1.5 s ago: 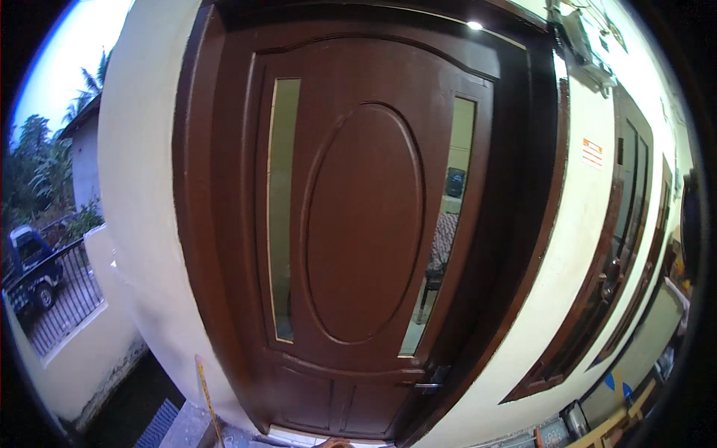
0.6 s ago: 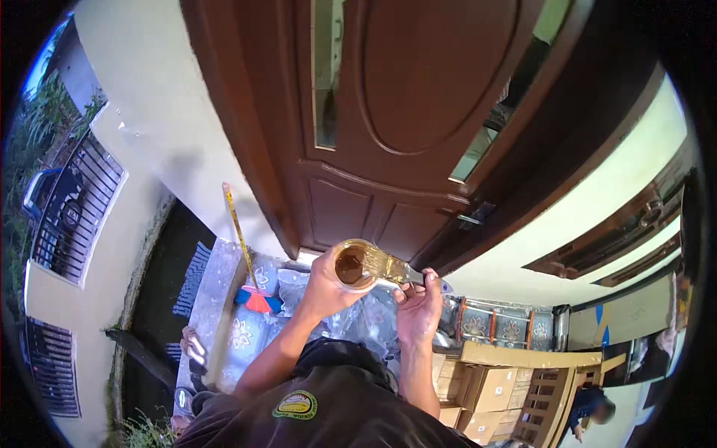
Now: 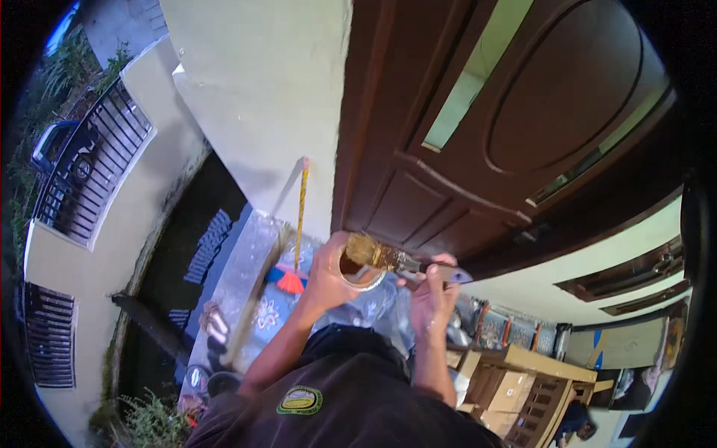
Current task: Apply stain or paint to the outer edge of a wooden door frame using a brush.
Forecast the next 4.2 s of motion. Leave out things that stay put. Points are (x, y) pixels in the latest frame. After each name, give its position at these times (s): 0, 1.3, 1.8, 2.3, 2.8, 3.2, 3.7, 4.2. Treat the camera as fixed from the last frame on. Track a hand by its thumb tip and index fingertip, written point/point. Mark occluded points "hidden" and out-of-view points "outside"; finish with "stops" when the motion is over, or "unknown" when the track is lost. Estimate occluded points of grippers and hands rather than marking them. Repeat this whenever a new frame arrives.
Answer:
clear plastic cup of brown stain: (361, 264) (333, 214) (307, 190) (279, 171) (301, 115) (266, 97) (285, 92) (281, 100)
paintbrush with purple handle: (406, 263) (386, 225) (351, 193) (323, 178) hidden hidden hidden hidden
left hand: (377, 268)/(367, 245) (352, 222)/(341, 197) (321, 200)/(312, 178) (299, 186)/(292, 157) (320, 131)/(311, 104) (290, 106)/(277, 90) (310, 97)/(299, 84) (307, 104)/(298, 89)
right hand: (432, 271)/(435, 260) (389, 241)/(407, 224) (376, 189)/(370, 192) (346, 189)/(326, 189) unknown

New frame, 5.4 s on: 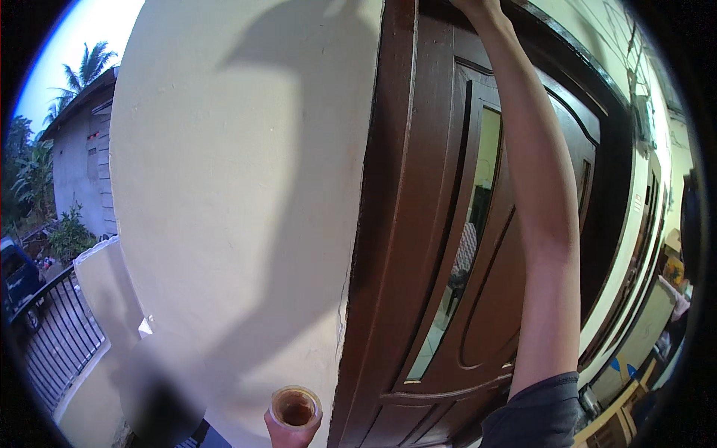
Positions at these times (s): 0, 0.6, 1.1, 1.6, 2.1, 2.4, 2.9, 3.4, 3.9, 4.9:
clear plastic cup of brown stain: (295, 409) (300, 413) (298, 416) (304, 422) (304, 422) (306, 423) (310, 423) (309, 422) (305, 424) (322, 424)
paintbrush with purple handle: hidden (430, 16) (431, 63) (429, 122) (446, 37) (426, 146) (415, 68) (449, 22) (426, 156) (454, 107)
left hand: (324, 411)/(305, 397) (327, 419)/(305, 402) (328, 419)/(310, 404) (330, 427)/(299, 406) (335, 432)/(307, 408) (336, 430)/(311, 409) (340, 431)/(315, 409) (341, 423)/(323, 406) (333, 431)/(308, 412) (350, 433)/(330, 412)
right hand: outside (434, 21)/(428, 7) outside (431, 122)/(432, 102) (430, 34)/(427, 19) (428, 148)/(424, 128) (421, 81)/(410, 62) (454, 29)/(447, 12) (438, 151)/(430, 134) (456, 113)/(461, 102)

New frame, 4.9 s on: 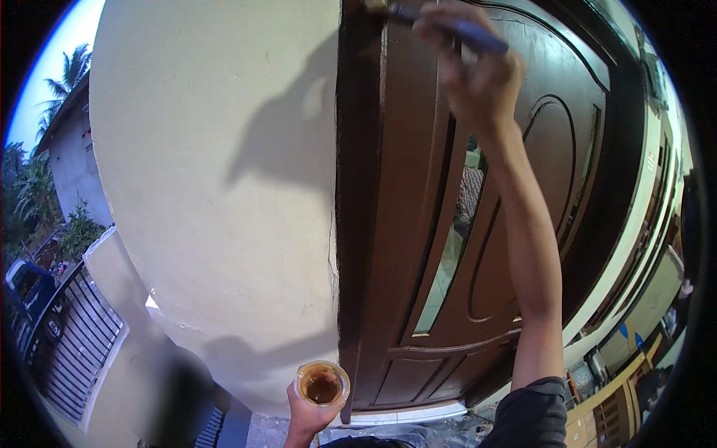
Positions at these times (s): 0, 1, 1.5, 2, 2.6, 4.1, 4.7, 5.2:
clear plastic cup of brown stain: (322, 384) (302, 363) (307, 360) (307, 367) (309, 371) (326, 374) (335, 365) (338, 362)
paintbrush with purple handle: (428, 21) hidden hidden hidden hidden (495, 27) (449, 102) (457, 86)
left hand: (350, 393)/(329, 371) (333, 361)/(307, 341) (339, 358)/(313, 339) (340, 367)/(312, 346) (342, 370)/(318, 349) (358, 377)/(336, 358) (363, 370)/(342, 353) (366, 367)/(345, 349)
right hand: (431, 28)/(435, 15) outside outside outside outside (469, 0)/(470, 6) (454, 101)/(456, 99) (466, 89)/(467, 88)

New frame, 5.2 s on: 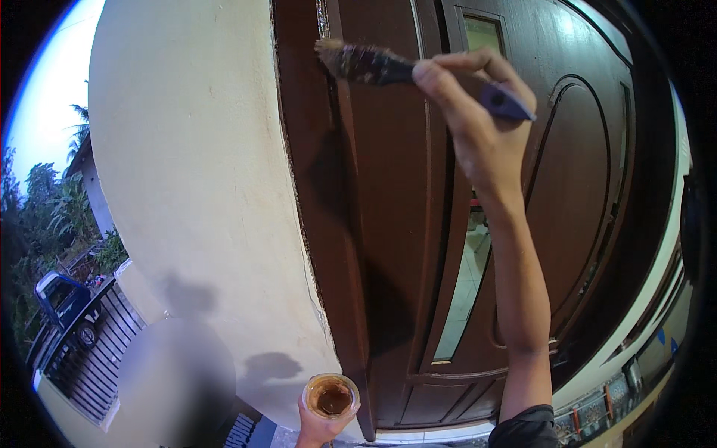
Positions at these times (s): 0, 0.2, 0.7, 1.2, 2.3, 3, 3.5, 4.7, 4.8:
clear plastic cup of brown stain: (330, 398) (333, 397) (329, 395) (300, 392) (312, 398) (315, 419) (303, 438) (325, 406) (332, 399)
paintbrush with purple handle: (421, 74) (417, 154) outside hidden (401, 24) (436, 186) (432, 255) (433, 340) (437, 352)
left hand: (359, 405)/(339, 385) (361, 404)/(343, 385) (366, 402)/(343, 374) (335, 392)/(306, 369) (343, 405)/(324, 387) (345, 427)/(329, 407) (333, 447)/(314, 428) (355, 414)/(335, 393) (363, 406)/(343, 386)
right hand: (432, 75)/(438, 75) (425, 147)/(433, 144) outside unknown

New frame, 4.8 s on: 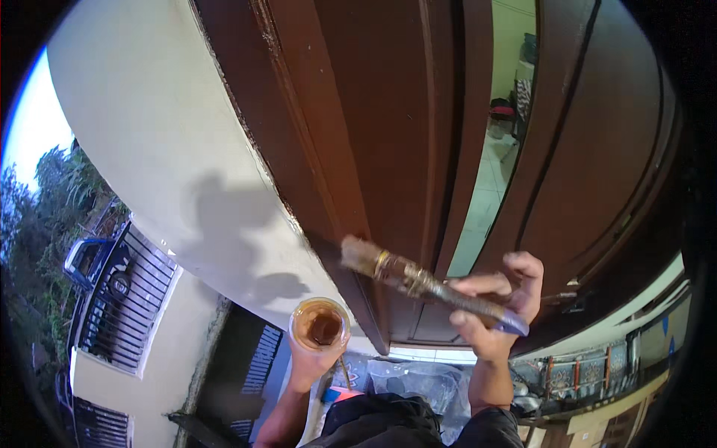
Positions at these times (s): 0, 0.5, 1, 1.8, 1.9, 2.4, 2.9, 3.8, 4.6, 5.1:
clear plastic cup of brown stain: (319, 326) (338, 327) (314, 354) (290, 330) (287, 321) (272, 311) (263, 309) (269, 311) (273, 317) (275, 315)
paintbrush with purple handle: (435, 289) (382, 347) (321, 381) (332, 342) (340, 322) outside outside (242, 190) outside (208, 180)
left hand: (353, 336)/(333, 310) (358, 330)/(341, 304) (330, 361)/(317, 336) (311, 348)/(304, 319) (311, 341)/(302, 310) (297, 333)/(290, 306) (286, 330)/(278, 306) (291, 330)/(285, 307) (297, 338)/(290, 314) (298, 336)/(291, 312)
right hand: (455, 313)/(481, 280) (403, 370)/(400, 355) (332, 402)/(328, 386) (354, 355)/(366, 339) (369, 333)/(372, 318) (358, 54)/outside outside (266, 207)/(228, 202) unknown

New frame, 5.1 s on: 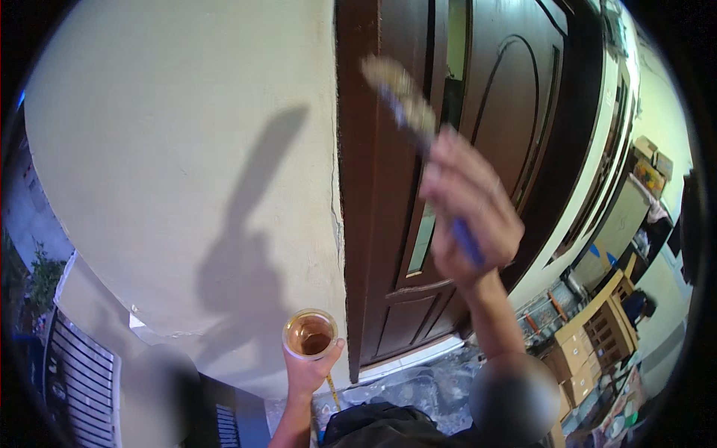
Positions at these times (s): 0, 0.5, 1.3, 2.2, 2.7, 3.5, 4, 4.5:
paintbrush with purple handle: (427, 146) (413, 197) (388, 258) (418, 132) (394, 256) (400, 281) (382, 269) (404, 284)
right hand: (441, 185)/(427, 168) (429, 212)/(416, 199) (405, 280)/(392, 271) (426, 173)/(417, 171) (408, 283)/(400, 280) (413, 308)/(403, 302) (388, 295)/(385, 294) (402, 308)/(409, 297)

